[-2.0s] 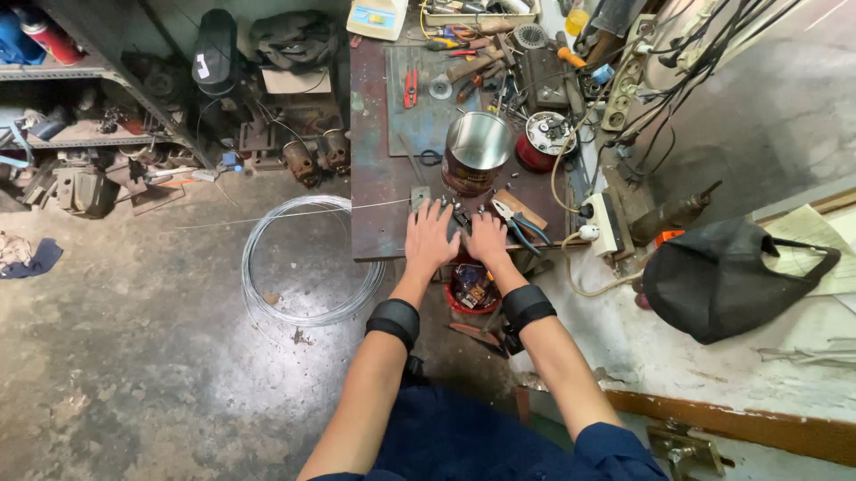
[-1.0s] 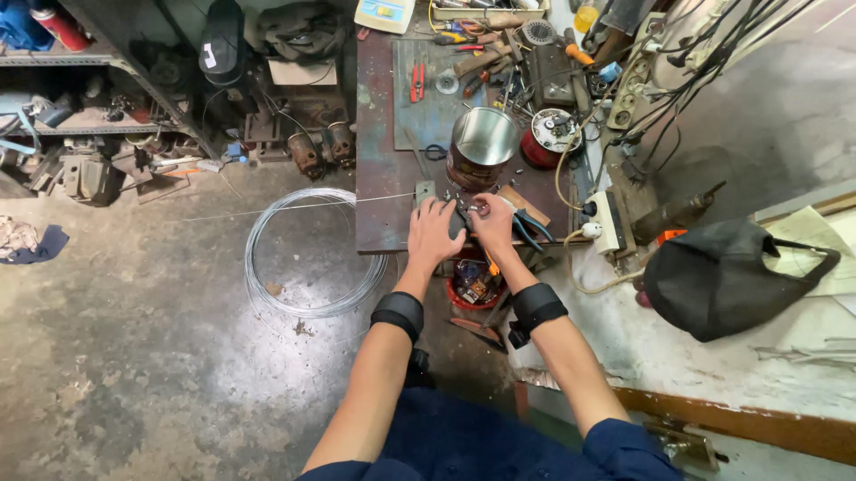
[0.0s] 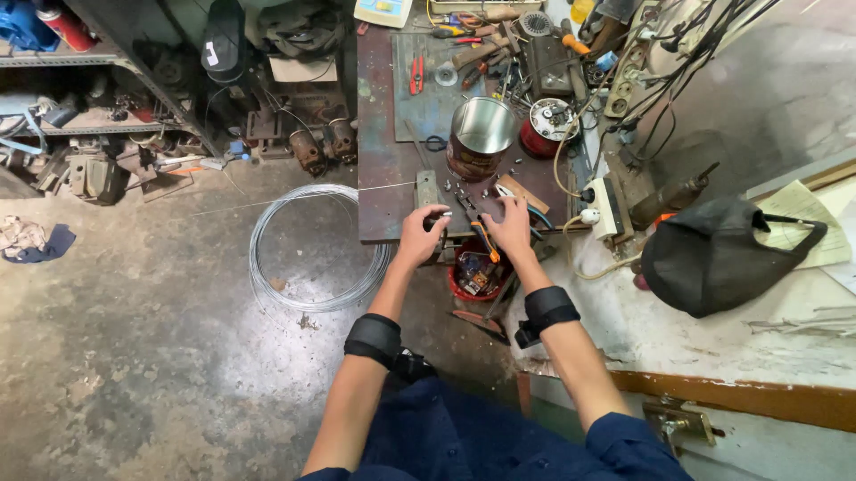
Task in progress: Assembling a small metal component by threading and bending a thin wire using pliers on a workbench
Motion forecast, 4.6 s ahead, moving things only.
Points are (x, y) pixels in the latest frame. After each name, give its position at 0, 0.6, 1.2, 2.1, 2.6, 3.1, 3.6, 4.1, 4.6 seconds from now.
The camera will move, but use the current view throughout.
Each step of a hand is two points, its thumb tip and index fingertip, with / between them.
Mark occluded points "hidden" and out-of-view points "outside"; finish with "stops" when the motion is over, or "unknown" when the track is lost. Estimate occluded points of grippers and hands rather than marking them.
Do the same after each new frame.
blue-handled combination pliers: (526, 207) (514, 193) (516, 194) (477, 195) stops
small black rod tool: (432, 220) (441, 219) (446, 218) (435, 195) (433, 200) stops
small silver wire coil: (447, 214) (452, 216) (450, 203) (448, 184) stops
left hand: (447, 217)/(446, 209) (452, 220)/(450, 211) (455, 216)/(452, 209) (445, 191)/(448, 180) (445, 194)/(449, 184) (446, 193)/(450, 182) (448, 196)/(453, 186) stops
right hand: (484, 216)/(500, 198) (512, 221)/(525, 204) (515, 212)/(526, 204) (486, 222)/(487, 209) (485, 225)/(484, 207) (487, 225)/(490, 210) (488, 226)/(489, 208) (479, 223)/(490, 205) (494, 227)/(487, 191)

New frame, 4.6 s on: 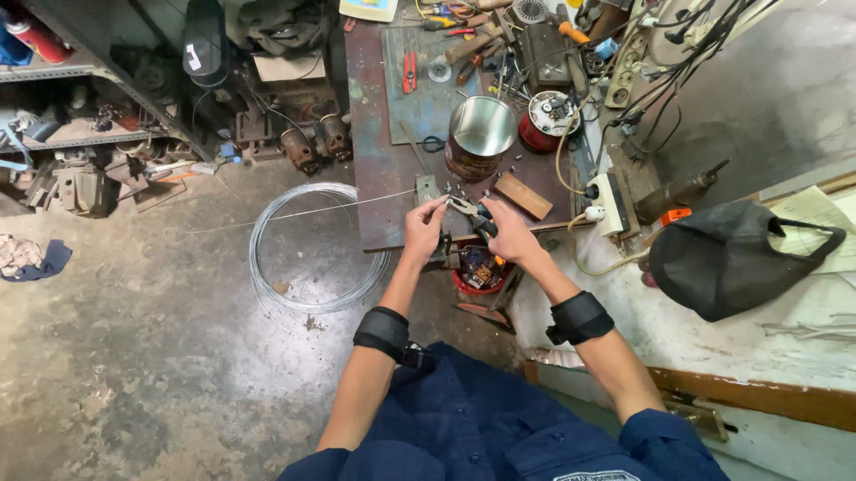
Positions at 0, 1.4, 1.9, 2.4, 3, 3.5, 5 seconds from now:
blue-handled combination pliers: (472, 214) (479, 217) (485, 218) (501, 190) (505, 194) (517, 202) (517, 202)
small black rod tool: (429, 215) (430, 216) (443, 202) (446, 206) (446, 205) (446, 207) (446, 200)
small silver wire coil: (447, 198) (447, 196) (451, 199) (452, 201) hidden hidden (476, 148)
left hand: (445, 206)/(449, 197) (445, 205)/(448, 195) (456, 205)/(447, 195) (458, 208)/(452, 198) (455, 206)/(449, 195) (453, 208)/(445, 178) (452, 206)/(441, 171)
right hand: (491, 236)/(482, 200) (480, 232)/(491, 201) (488, 236)/(499, 209) (506, 207)/(516, 185) (507, 208)/(518, 187) (469, 203)/(469, 197) (471, 151)/(474, 141)

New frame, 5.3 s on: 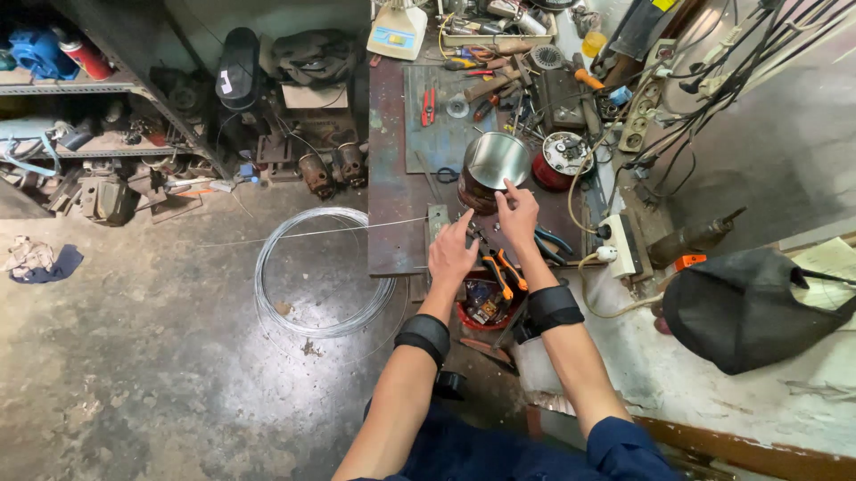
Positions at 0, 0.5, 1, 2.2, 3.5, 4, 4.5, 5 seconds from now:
orange-and-black pliers: (498, 265) (494, 253) (489, 249) (495, 317) stops
long thin wire strand: (321, 232) (321, 232) (321, 232) (332, 248) hidden hidden hidden hidden
small black rod tool: (471, 237) (472, 239) (474, 237) hidden (412, 292) (414, 295) stops
metal crank handle: hidden hidden hidden hidden (457, 282) (458, 282) (459, 265) (459, 258)
left hand: (478, 243)/(469, 208) (480, 242)/(473, 219) (477, 242)/(475, 217) (431, 223)/(439, 218) (422, 288)/(421, 274) (425, 287)/(425, 274) (424, 292)/(425, 277) (426, 296)/(427, 276)
right hand: (497, 193)/(505, 178) (488, 262)/(502, 233) (477, 290)/(491, 240) (473, 300)/(491, 244) (466, 299)/(485, 243) (462, 287)/(459, 285) (465, 263)/(461, 257) (463, 254)/(465, 250)

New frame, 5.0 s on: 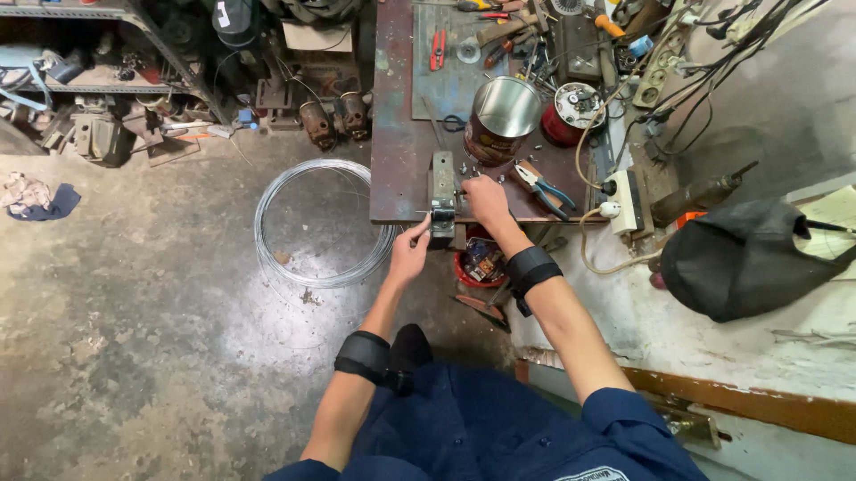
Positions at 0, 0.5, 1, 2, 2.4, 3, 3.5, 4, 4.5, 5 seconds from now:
metal crank handle: (461, 200) (458, 201) (457, 203) (464, 237) (468, 212) (463, 222) (468, 216) (466, 234) (467, 215) (464, 233)
left hand: (427, 235)/(428, 216) (428, 237)/(428, 215) (428, 236)/(427, 217) (430, 232)/(431, 232) (429, 233)/(430, 234) (428, 233)/(429, 235) (430, 231)/(430, 231) (429, 229)/(429, 230) (429, 225)/(427, 224) (430, 224)/(427, 223)
right hand: (466, 196)/(468, 192) (465, 196)/(466, 190) (462, 200)/(462, 195) (477, 256)/(470, 245) (484, 208)/(483, 202) (475, 221)/(468, 218) (485, 215)/(483, 204) (473, 240)/(474, 233) (482, 217)/(480, 201) (470, 238)/(468, 236)

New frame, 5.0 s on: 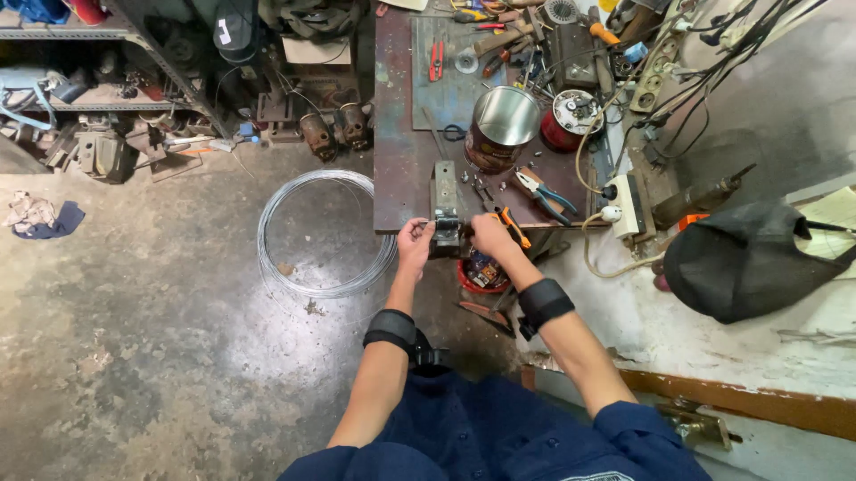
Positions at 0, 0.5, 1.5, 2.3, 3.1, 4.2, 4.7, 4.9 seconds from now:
long thin wire strand: hidden hidden hidden (405, 277) (397, 275) (398, 260) stops
small black rod tool: (417, 230) (415, 224) (417, 224) (419, 230) (414, 218) (418, 205) stops
metal crank handle: (467, 231) (468, 210) (462, 238) (466, 236) (470, 197) (472, 196) (468, 204) (468, 184)
left hand: (434, 223)/(431, 222) (433, 218)/(425, 209) (428, 219)/(425, 213) (430, 222)/(432, 214) (432, 214)/(436, 210) (436, 205)/(433, 208) stops
right hand: (473, 236)/(471, 234) (481, 199)/(478, 192) (469, 254)/(470, 250) (471, 249)/(472, 244) (480, 193)/(478, 185) (486, 197)/(481, 190) (474, 203)/(469, 196) (477, 176)/(476, 170)

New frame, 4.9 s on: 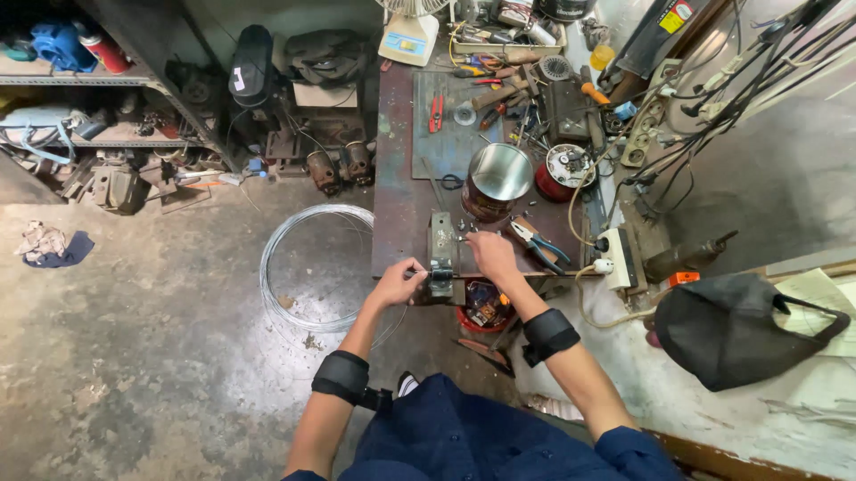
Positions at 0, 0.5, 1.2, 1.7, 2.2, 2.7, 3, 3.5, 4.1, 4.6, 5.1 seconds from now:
long thin wire strand: (389, 333) (389, 335) (387, 338) (388, 331) (387, 326) (390, 330) (389, 333) (387, 337) (340, 273) (365, 323) (347, 271)
small black rod tool: (409, 274) (410, 276) (408, 277) (407, 272) (405, 267) (407, 272) (407, 273) (366, 260) (459, 243) stops
metal crank handle: (460, 253) (465, 278) (460, 277) (464, 252) (460, 273) (465, 273) (463, 290) (463, 277) hidden hidden hidden
left hand: (426, 273)/(423, 275) (427, 276)/(425, 277) (423, 274)/(422, 278) (424, 270)/(425, 273) (423, 265)/(423, 269) (423, 270)/(423, 274) (423, 268)/(419, 266) (378, 251)/(377, 250) (469, 240)/(468, 235) (464, 234)/(464, 227) (463, 235)/(460, 229)
right hand: (468, 245)/(468, 238) (485, 283)/(479, 274) (466, 281)/(471, 276) (477, 245)/(474, 239) (465, 278)/(466, 276) (476, 278)/(481, 271) (470, 312)/(474, 305) (475, 276)/(468, 270) (484, 282)/(492, 265) (488, 286)/(501, 273) (506, 278)/(514, 269)

